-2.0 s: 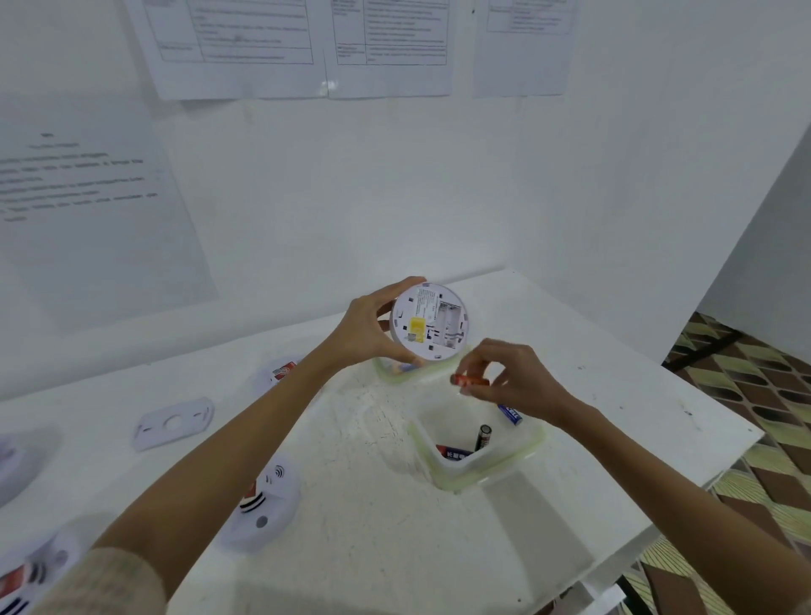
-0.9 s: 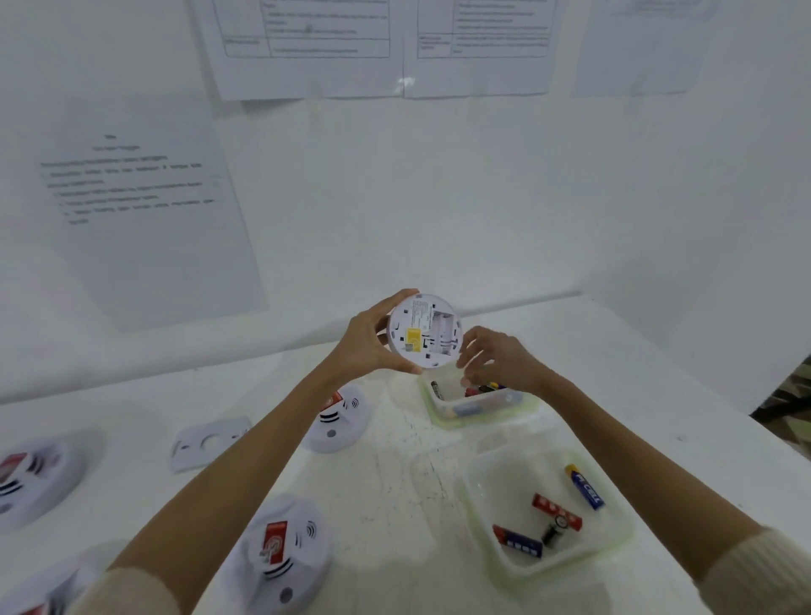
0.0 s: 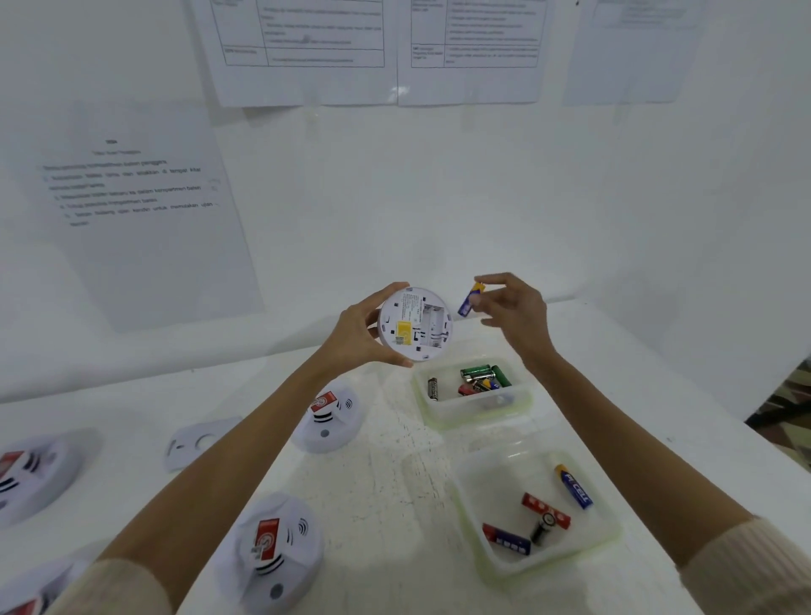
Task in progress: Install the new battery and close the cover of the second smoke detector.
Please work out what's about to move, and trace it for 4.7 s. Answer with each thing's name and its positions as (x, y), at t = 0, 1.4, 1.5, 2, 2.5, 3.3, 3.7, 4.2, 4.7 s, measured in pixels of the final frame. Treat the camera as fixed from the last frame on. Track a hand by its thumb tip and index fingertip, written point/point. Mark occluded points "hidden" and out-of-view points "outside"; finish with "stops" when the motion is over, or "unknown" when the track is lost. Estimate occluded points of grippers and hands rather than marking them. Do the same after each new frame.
white round smoke detector: (416, 323) (417, 320) (415, 320) (416, 333) (411, 333) (402, 323) (410, 319) (417, 322) (374, 321)
blue and yellow AA battery: (470, 299) (440, 323) (437, 323) (438, 338) (432, 338) (427, 315) (434, 317) (440, 320) (397, 320)
black AA battery: (432, 388) (432, 388) (432, 388) (432, 385) (440, 375) (416, 330) (422, 316) (428, 319) (385, 320)
left hand: (411, 368)/(409, 291) (413, 366)/(409, 286) (410, 364)/(407, 285) (411, 376)/(410, 297) (405, 376)/(403, 298) (402, 368)/(395, 288) (407, 363)/(400, 283) (413, 364)/(407, 286) (371, 367)/(365, 284)
right hand: (473, 297)/(474, 283) (464, 330)/(452, 345) (449, 375)/(444, 375) (432, 393)/(431, 384) (439, 369)/(437, 357) (422, 350)/(418, 343) (417, 336)/(442, 280) (417, 344)/(435, 302) (385, 362)/(399, 284)

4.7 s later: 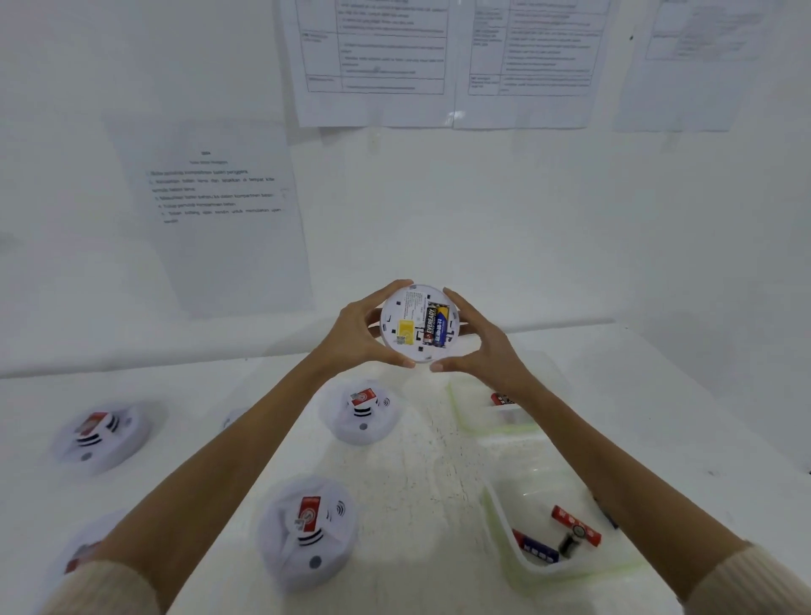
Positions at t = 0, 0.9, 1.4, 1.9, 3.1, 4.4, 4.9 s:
white round smoke detector: (419, 323) (209, 382) (170, 395) (185, 381) (195, 374) (215, 366) (211, 363)
blue and yellow AA battery: (441, 325) (233, 379) (197, 391) (211, 377) hidden hidden hidden
black AA battery: (430, 323) (217, 381) (179, 394) (194, 378) hidden hidden hidden
white oval detector cover plate: (233, 420) (233, 420) (244, 422) (239, 347) (193, 373) (203, 367) (199, 362)
left hand: (414, 366)/(413, 289) (207, 430)/(195, 347) (167, 440)/(165, 360) (185, 425)/(178, 344) (199, 415)/(189, 338) (218, 410)/(203, 332) (213, 406)/(198, 325)
right hand: (426, 362)/(444, 291) (229, 420)/(228, 345) (245, 454)/(250, 392) (234, 369)/(255, 322) (202, 395)/(192, 360) (215, 390)/(216, 337) (212, 378)/(216, 329)

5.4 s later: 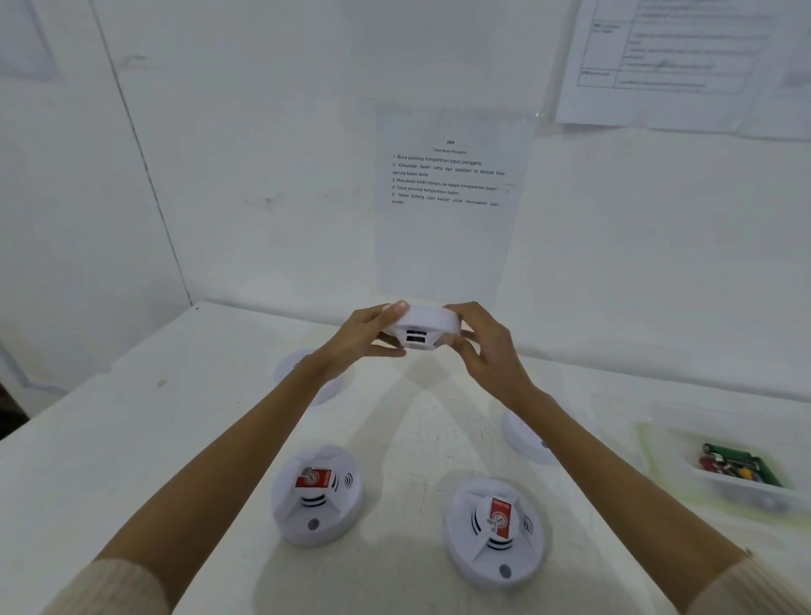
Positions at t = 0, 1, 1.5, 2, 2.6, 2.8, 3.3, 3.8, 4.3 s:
white round smoke detector: (422, 326) (416, 369) (445, 333) (441, 337) (445, 331) stops
left hand: (407, 308)/(415, 317) (425, 331)/(423, 314) (434, 346)/(428, 301) (435, 355)/(436, 297) (435, 343)/(437, 292) (432, 342)/(434, 293) (429, 342)/(430, 289) (430, 344)/(430, 293) (425, 354)/(430, 291)
right hand: (440, 328)/(441, 313) (435, 353)/(428, 343) (449, 345)/(463, 321) (438, 357)/(455, 305) (443, 354)/(458, 295) (440, 355)/(454, 294) (438, 351)/(453, 294) (436, 354)/(452, 296) (446, 366)/(460, 295)

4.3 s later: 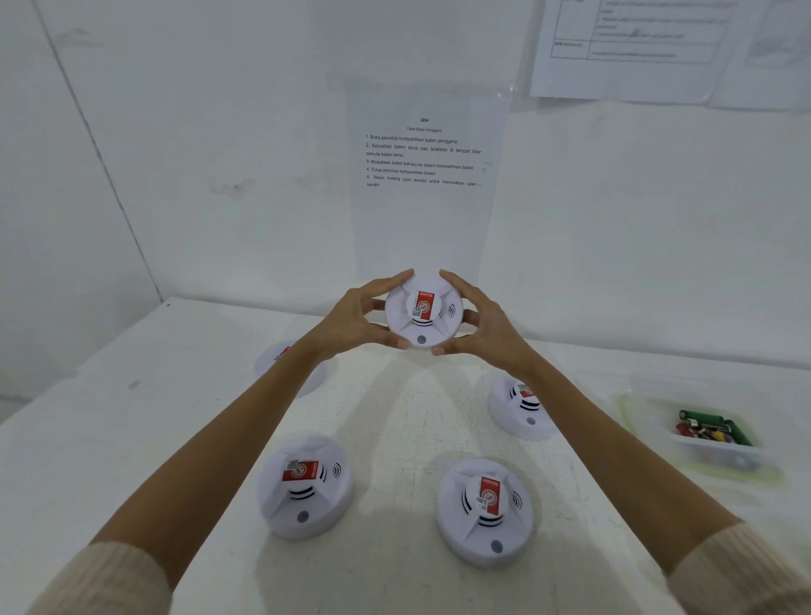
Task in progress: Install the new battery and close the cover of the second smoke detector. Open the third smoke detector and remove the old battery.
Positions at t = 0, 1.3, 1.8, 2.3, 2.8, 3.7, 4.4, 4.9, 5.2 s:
white round smoke detector: (423, 311) (422, 318) (420, 320) (421, 320) (418, 321) (413, 339) (406, 381) (403, 385) (399, 387)
left hand: (409, 339)/(410, 275) (407, 348)/(407, 280) (405, 352)/(407, 284) (406, 351)/(409, 285) (404, 350)/(406, 285) (397, 370)/(403, 305) (387, 409)/(398, 361) (385, 397)/(390, 347) (339, 348)/(339, 303)
right hand: (430, 350)/(442, 278) (429, 356)/(442, 286) (427, 359)/(442, 289) (428, 360)/(443, 287) (425, 361)/(439, 288) (420, 379)/(431, 310) (409, 414)/(421, 363) (401, 401)/(418, 351) (371, 373)/(380, 328)

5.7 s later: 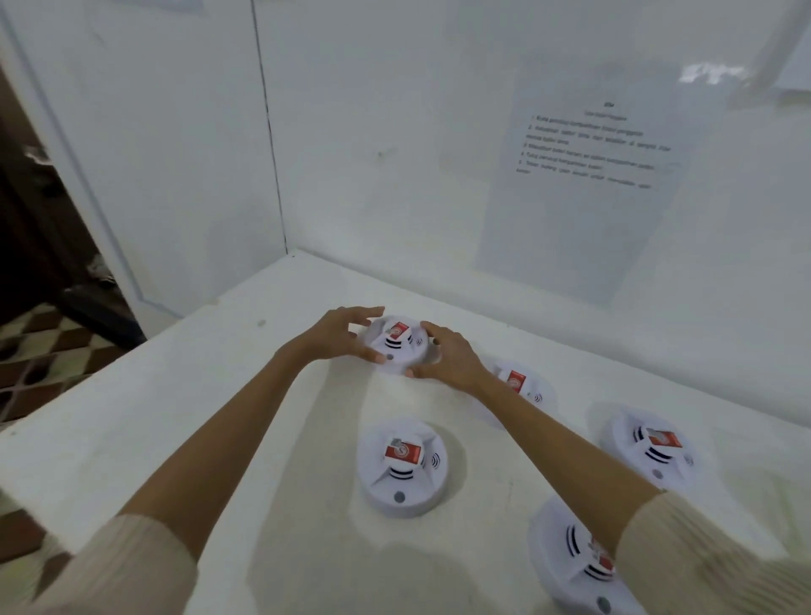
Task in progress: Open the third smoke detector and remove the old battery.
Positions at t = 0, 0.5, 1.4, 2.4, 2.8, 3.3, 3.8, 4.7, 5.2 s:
white round smoke detector: (397, 341) (395, 331) (419, 297) (406, 296) (402, 302) (448, 302) (655, 364) outside outside
blue and yellow AA battery: hidden hidden (434, 301) (419, 296) (414, 303) (465, 305) (715, 387) outside outside
blue and yellow AA battery: hidden hidden (442, 307) (428, 300) (423, 306) (471, 306) (675, 374) outside outside
left hand: (387, 364)/(384, 313) (394, 365)/(391, 295) (406, 336)/(413, 256) (405, 337)/(404, 261) (403, 343)/(403, 264) (443, 348)/(451, 264) (617, 419)/(652, 309) outside outside
right hand: (405, 372)/(418, 331) (403, 356)/(421, 308) (435, 303)/(440, 292) (457, 309)/(443, 307) (406, 376)/(409, 352) (456, 341)/(486, 277) (643, 416)/(695, 331) outside outside

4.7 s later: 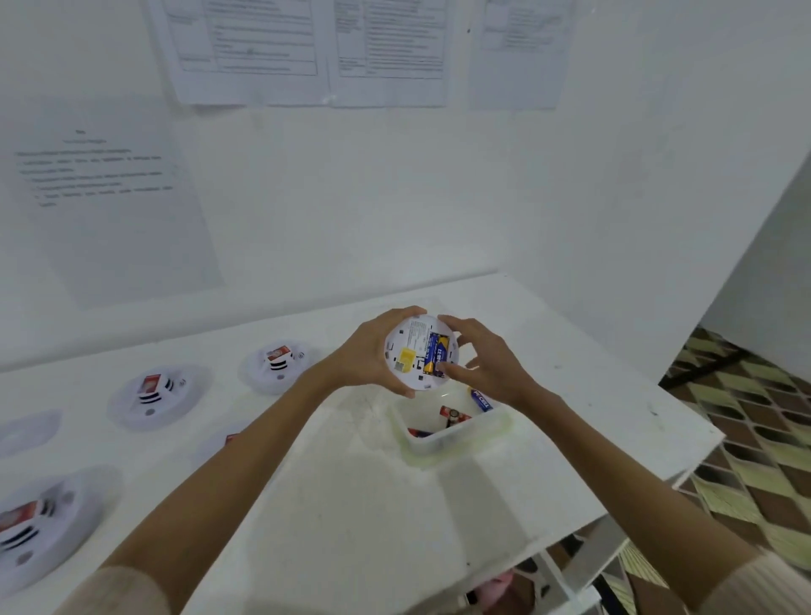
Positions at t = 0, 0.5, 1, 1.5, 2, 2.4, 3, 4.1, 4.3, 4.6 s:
white round smoke detector: (421, 351) (427, 358) (421, 357) (421, 362) (417, 357) (417, 356) (412, 336) (425, 350) (416, 341) (421, 347)
blue and yellow AA battery: (431, 353) (439, 360) (431, 359) (427, 365) (425, 363) (427, 364) (426, 410) stops
blue and yellow AA battery: (442, 355) (447, 363) (441, 363) (440, 368) (440, 368) (430, 350) (428, 340) (409, 337) (402, 329) (408, 333)
left hand: (420, 397)/(426, 316) (427, 396)/(439, 320) (421, 395)/(423, 323) (419, 398)/(420, 330) (421, 392)/(421, 328) (413, 394)/(424, 325) (407, 373)/(411, 300) (427, 391)/(428, 316) (424, 386)/(418, 307) (428, 389)/(427, 311)
right hand: (435, 366)/(439, 315) (438, 375)/(440, 312) (427, 380)/(425, 302) (420, 390)/(420, 304) (416, 384)/(419, 300) (439, 367)/(423, 300) (443, 353)/(432, 349) (419, 324)/(440, 305) (405, 338)/(428, 302) (404, 347)/(420, 297)

